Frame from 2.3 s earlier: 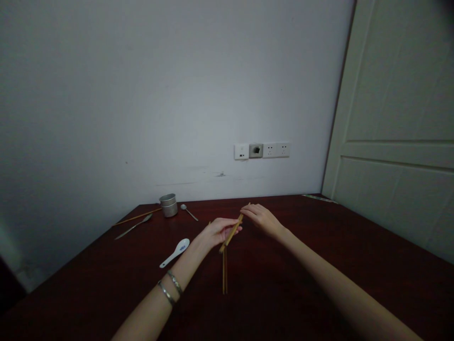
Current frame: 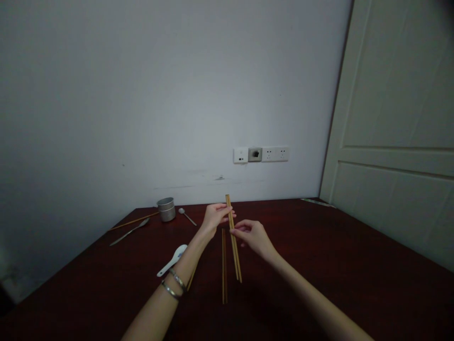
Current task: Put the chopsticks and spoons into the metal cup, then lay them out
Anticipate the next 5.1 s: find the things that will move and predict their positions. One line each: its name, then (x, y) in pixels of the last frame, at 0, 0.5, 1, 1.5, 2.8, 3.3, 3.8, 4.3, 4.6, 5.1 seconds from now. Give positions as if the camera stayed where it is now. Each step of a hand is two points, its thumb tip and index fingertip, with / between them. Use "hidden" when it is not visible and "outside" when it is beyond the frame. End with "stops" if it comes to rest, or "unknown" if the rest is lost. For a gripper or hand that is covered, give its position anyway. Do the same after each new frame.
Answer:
pair of wooden chopsticks: (233, 239) (233, 245) (236, 253) (236, 256) (233, 263) stops
wooden chopstick: (193, 275) (193, 275) (193, 275) (193, 275) (193, 275) (193, 275) (193, 275) (193, 275) (193, 275) (194, 252)
left hand: (234, 207)/(233, 208) (233, 213)/(232, 214) (237, 220)/(236, 222) (229, 217)/(229, 223) (212, 211)/(213, 215) (212, 213)/(213, 216) (212, 214)/(213, 217) (199, 200)/(202, 202) (151, 186)/(157, 187) (139, 214)/(137, 213)
right hand: (231, 230)/(233, 231) (229, 236)/(232, 234) (232, 236)/(236, 235) (234, 243)/(236, 238) (230, 250)/(232, 245) (231, 251)/(233, 245) (230, 251)/(231, 247) (229, 238)/(229, 238) (208, 239)/(206, 240) (201, 246)/(199, 246)

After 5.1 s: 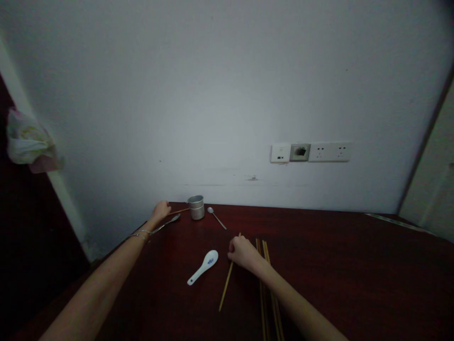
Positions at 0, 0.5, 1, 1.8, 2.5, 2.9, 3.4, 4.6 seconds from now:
wooden chopstick: (230, 271) (232, 271) (234, 273) (246, 239) (291, 235) (293, 237) (292, 239) (288, 243)
wooden chopstick: (174, 212) (174, 212) (174, 211) (168, 173) (276, 219) (286, 233) (293, 241) (288, 245)
left hand: (172, 209)/(170, 208) (170, 206)/(168, 209) (172, 214)/(172, 215) (168, 176)/(166, 176) (271, 214)/(265, 212) (286, 228)/(279, 228) (293, 235)/(286, 235) (292, 237)/(287, 237)
right hand: (233, 255)/(230, 254) (236, 255)/(233, 253) (237, 254)/(234, 251) (246, 224)/(249, 215) (287, 216)/(284, 214) (288, 218)/(288, 221) (285, 219)/(287, 226) (277, 223)/(281, 223)

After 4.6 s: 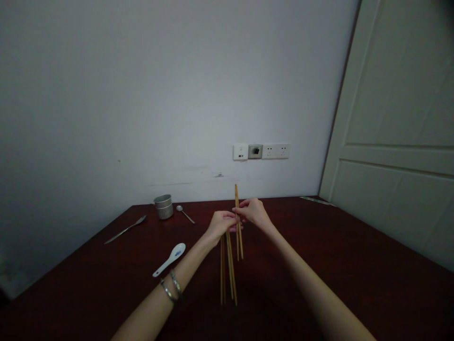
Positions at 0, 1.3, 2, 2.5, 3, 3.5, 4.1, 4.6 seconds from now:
wooden chopstick: (239, 223) (239, 234) (241, 262) (241, 264) stops
wooden chopstick: (237, 223) (236, 234) (239, 262) (239, 264) stops
left hand: (242, 218)/(240, 220) (241, 229)/(240, 231) (220, 225)/(220, 227) (220, 226)/(219, 230) (219, 227)/(219, 230) (219, 227)/(219, 230) (206, 198)/(207, 201) (189, 208)/(188, 212)
right hand: (233, 209)/(237, 210) (233, 219)/(237, 220) (236, 248)/(238, 244) (237, 248)/(236, 246) (235, 251)/(236, 249) (235, 250)/(236, 247) (252, 235)/(253, 230) (252, 236)/(252, 230)

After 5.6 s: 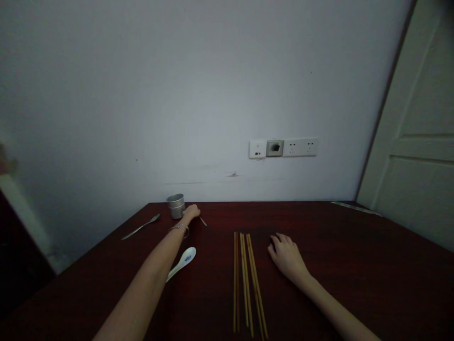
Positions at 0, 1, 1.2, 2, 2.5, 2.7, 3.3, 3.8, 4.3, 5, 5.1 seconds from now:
thin-handled metal spoon: (199, 216) (222, 205) (230, 220) (244, 233) (255, 219) (258, 226) (262, 256) (265, 251) (265, 265) (261, 265) (261, 265)
left hand: (199, 211)/(196, 211) (223, 193)/(221, 201) (230, 200)/(228, 210) (246, 211)/(244, 220) (250, 212)/(249, 205) (253, 222)/(258, 215) (264, 232)/(262, 233) (255, 222)/(255, 227) (241, 217)/(242, 227) stops
right hand: (272, 244)/(272, 238) (272, 245)/(272, 238) (273, 245)/(272, 238) (245, 254)/(244, 252) (268, 224)/(266, 230) (267, 222)/(265, 226) (255, 215)/(258, 222) (256, 217)/(257, 211) (255, 234)/(257, 230) (252, 242)/(254, 236) (252, 242)/(254, 235)

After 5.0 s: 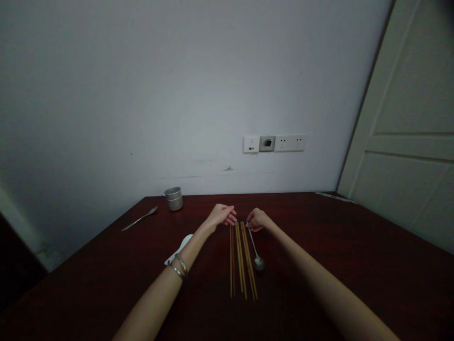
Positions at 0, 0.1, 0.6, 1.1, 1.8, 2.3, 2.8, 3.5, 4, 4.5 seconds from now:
flat-handled metal spoon: (141, 218) (141, 218) (141, 218) (141, 218) (141, 218) (141, 218) (134, 224) (137, 223) (139, 223) (130, 208)
left hand: (235, 206)/(236, 215) (235, 206)/(236, 216) (234, 207)/(236, 216) (235, 209)/(236, 216) (213, 194)/(216, 195) (135, 215)/(135, 217) (129, 229)/(127, 230) (138, 224)/(138, 224) (141, 222)/(143, 223) (133, 209)/(136, 208)
right hand: (246, 228)/(247, 223) (245, 228)/(247, 222) (244, 228)/(247, 223) (260, 215)/(258, 210) (269, 224)/(267, 219) stops

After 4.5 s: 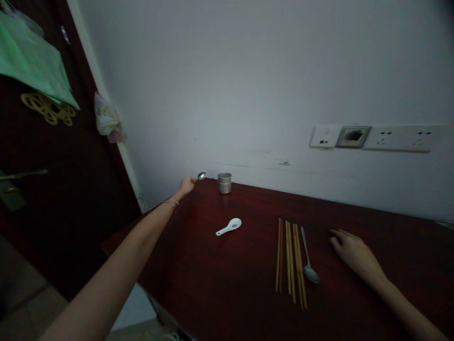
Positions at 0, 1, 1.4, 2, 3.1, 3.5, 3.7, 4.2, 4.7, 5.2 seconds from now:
flat-handled metal spoon: (193, 181) (302, 183) (315, 195) (321, 200) (323, 211) (325, 218) (329, 221) (325, 242) (319, 246) (318, 248)
left hand: (194, 183)/(196, 182) (298, 188)/(302, 182) (309, 202)/(313, 197) (316, 205)/(315, 200) (328, 208)/(330, 207) (323, 202)/(322, 204) (309, 195)/(307, 201) (302, 198)/(301, 205) (299, 198)/(298, 206) (296, 198)/(298, 208)
right hand: (332, 237)/(329, 231) (335, 236)/(331, 229) (336, 235)/(331, 227) (307, 220)/(304, 216) (329, 198)/(327, 204) (330, 195)/(328, 189) (332, 201)/(333, 199) (318, 220)/(319, 218) (311, 225)/(313, 224) (311, 227)/(310, 227)

